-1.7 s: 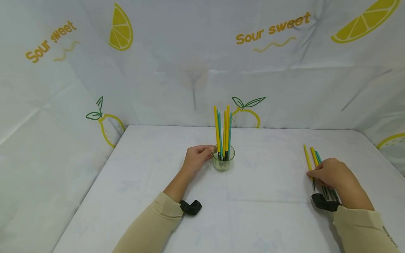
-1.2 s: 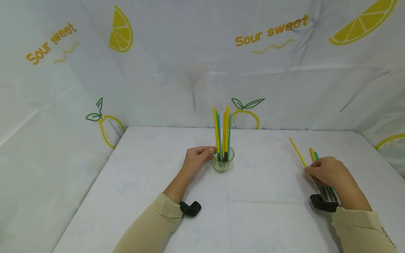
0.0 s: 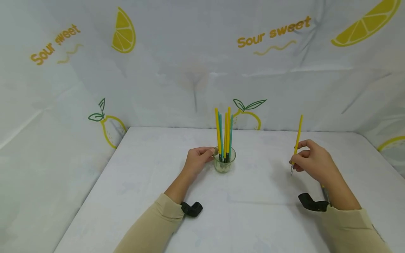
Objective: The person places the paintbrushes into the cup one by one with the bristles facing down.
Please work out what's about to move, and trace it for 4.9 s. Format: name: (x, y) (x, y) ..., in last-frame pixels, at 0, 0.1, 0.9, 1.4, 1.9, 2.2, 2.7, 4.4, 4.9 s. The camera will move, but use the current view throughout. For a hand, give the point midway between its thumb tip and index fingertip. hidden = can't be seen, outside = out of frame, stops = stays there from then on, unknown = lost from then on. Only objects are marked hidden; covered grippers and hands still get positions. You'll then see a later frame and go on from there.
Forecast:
thin yellow paintbrush: (297, 145) (294, 141) (244, 126) (236, 135) (232, 139) stops
right hand: (299, 153) (295, 148) (246, 129) (240, 136) (238, 141) (236, 143) (235, 145) unknown

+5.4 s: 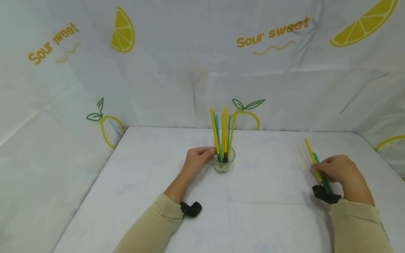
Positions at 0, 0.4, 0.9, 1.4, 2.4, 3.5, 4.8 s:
thick yellow paintbrush: (312, 164) (305, 151) (284, 136) (259, 122) (228, 139) stops

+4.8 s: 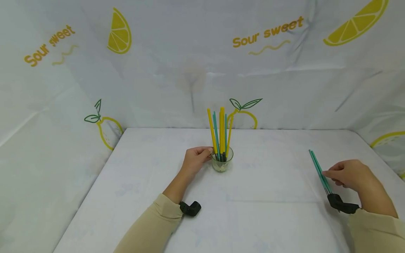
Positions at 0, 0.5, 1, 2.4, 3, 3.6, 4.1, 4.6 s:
teal paintbrush: (321, 178) (316, 174) (312, 172) (304, 149) (282, 131) (238, 128) (227, 139) (225, 140)
right hand: (334, 178) (325, 178) (321, 173) (309, 152) (286, 136) (241, 133) (230, 144) (231, 144)

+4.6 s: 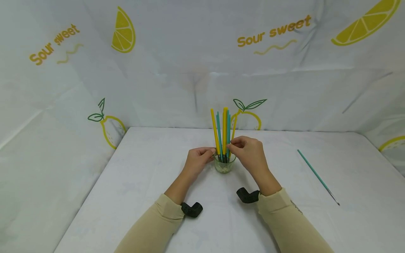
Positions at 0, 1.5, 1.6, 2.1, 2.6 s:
thin teal paintbrush: (318, 177) hidden (302, 156) (257, 129) (236, 138)

